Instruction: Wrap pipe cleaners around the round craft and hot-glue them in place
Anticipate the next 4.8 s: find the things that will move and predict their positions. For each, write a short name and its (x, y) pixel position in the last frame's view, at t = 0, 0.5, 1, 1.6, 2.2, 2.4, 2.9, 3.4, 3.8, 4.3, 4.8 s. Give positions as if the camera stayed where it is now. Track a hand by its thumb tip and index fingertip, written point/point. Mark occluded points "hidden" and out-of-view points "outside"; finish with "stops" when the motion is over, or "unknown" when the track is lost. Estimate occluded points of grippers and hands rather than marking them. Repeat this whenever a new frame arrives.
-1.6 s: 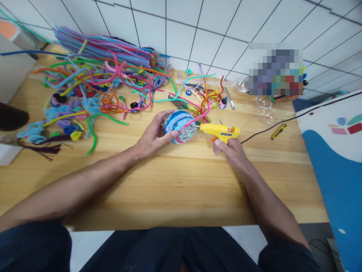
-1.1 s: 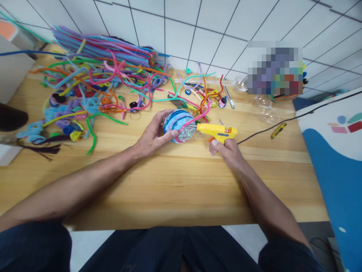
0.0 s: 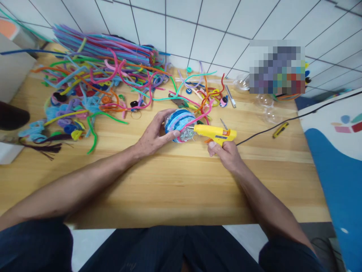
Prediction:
yellow hot glue gun: (217, 134) (214, 135) (213, 136) (218, 134) (222, 131) (222, 131) (223, 130) (222, 130) (265, 108) (251, 115) (252, 116)
right hand: (207, 142)/(211, 154) (206, 143)/(210, 154) (204, 144)/(208, 154) (207, 142)/(211, 154) (214, 139)/(216, 153) (214, 138)/(217, 153) (213, 138)/(217, 153) (213, 138)/(217, 152) (252, 113)/(252, 120) (245, 118)/(252, 117) (193, 130)/(192, 121)

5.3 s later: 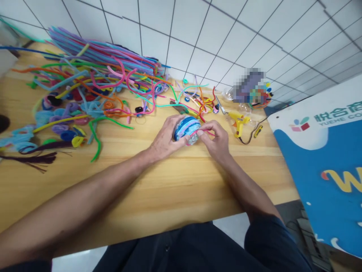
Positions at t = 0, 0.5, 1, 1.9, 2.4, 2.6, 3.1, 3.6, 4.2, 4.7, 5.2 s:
pink pipe cleaner: (200, 131) (199, 132) (198, 134) (196, 135) stops
left hand: (190, 139)/(188, 118) (189, 141)/(187, 118) (187, 141)/(183, 119) stops

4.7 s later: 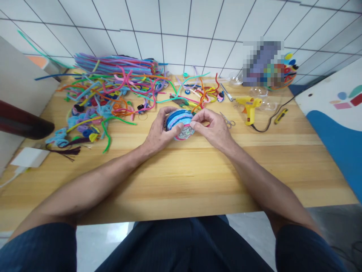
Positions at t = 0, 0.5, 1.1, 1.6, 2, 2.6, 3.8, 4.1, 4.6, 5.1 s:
right hand: (187, 123)/(192, 123) (188, 122)/(192, 123) (187, 124)/(192, 124) (189, 122)/(192, 122) (188, 132)/(186, 123) (186, 135)/(183, 123) (186, 141)/(188, 129) (186, 135)/(189, 118) (185, 136)/(186, 121) (183, 139)/(185, 119)

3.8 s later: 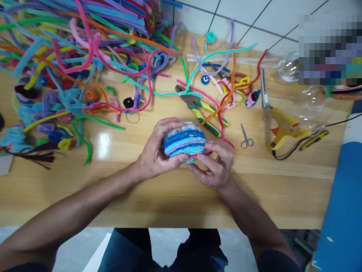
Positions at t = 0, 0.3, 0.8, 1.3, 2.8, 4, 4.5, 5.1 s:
round craft wrapped in blue pipe cleaners: (184, 142) (185, 144) (185, 143) (187, 145) (187, 144) (189, 142) (192, 136) (190, 139)
pink pipe cleaner: (195, 156) (196, 151) (194, 151) (192, 152) (195, 148) (197, 145) (200, 140) (198, 142)
left hand: (189, 161)/(184, 127) (192, 158)/(183, 124) (188, 157)/(181, 123) (182, 162)/(180, 122) (185, 159)/(182, 122) (189, 164)/(188, 121) (191, 159)/(191, 117) (188, 164)/(191, 115)
right hand: (187, 163)/(192, 158) (188, 161)/(197, 150) (187, 161)/(192, 152) (184, 168)/(191, 152) (191, 164)/(198, 147) (187, 162)/(198, 141) (190, 159)/(202, 134) (187, 163)/(202, 136)

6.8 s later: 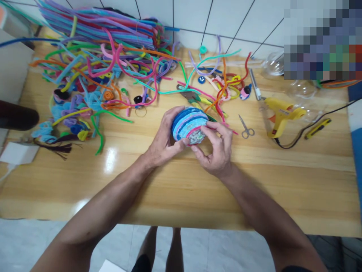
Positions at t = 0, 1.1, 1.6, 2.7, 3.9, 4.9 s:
left hand: (189, 147)/(184, 110) (185, 136)/(180, 108) (184, 134)/(181, 109) (185, 134)/(183, 111) (186, 130)/(180, 104) (187, 130)/(181, 104)
right hand: (191, 147)/(200, 126) (190, 150)/(193, 130) (190, 148)/(192, 129) (195, 145)/(196, 129) (195, 139)/(196, 122) (190, 145)/(195, 126)

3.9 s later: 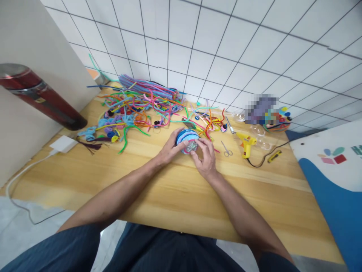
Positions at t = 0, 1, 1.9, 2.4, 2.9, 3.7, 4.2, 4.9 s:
yellow hot glue gun: (247, 142) (247, 142) (247, 142) (247, 142) (247, 142) (247, 142) (247, 140) (225, 149)
pink pipe cleaner: (192, 141) (192, 138) (192, 139) (192, 140) (192, 140) (201, 136) stops
right hand: (192, 151)/(193, 138) (189, 153)/(193, 137) (188, 152)/(191, 137) (189, 152)/(191, 139) (188, 151)/(191, 137) (221, 133)/(216, 136) (242, 143)/(247, 143) (221, 153)/(222, 147)

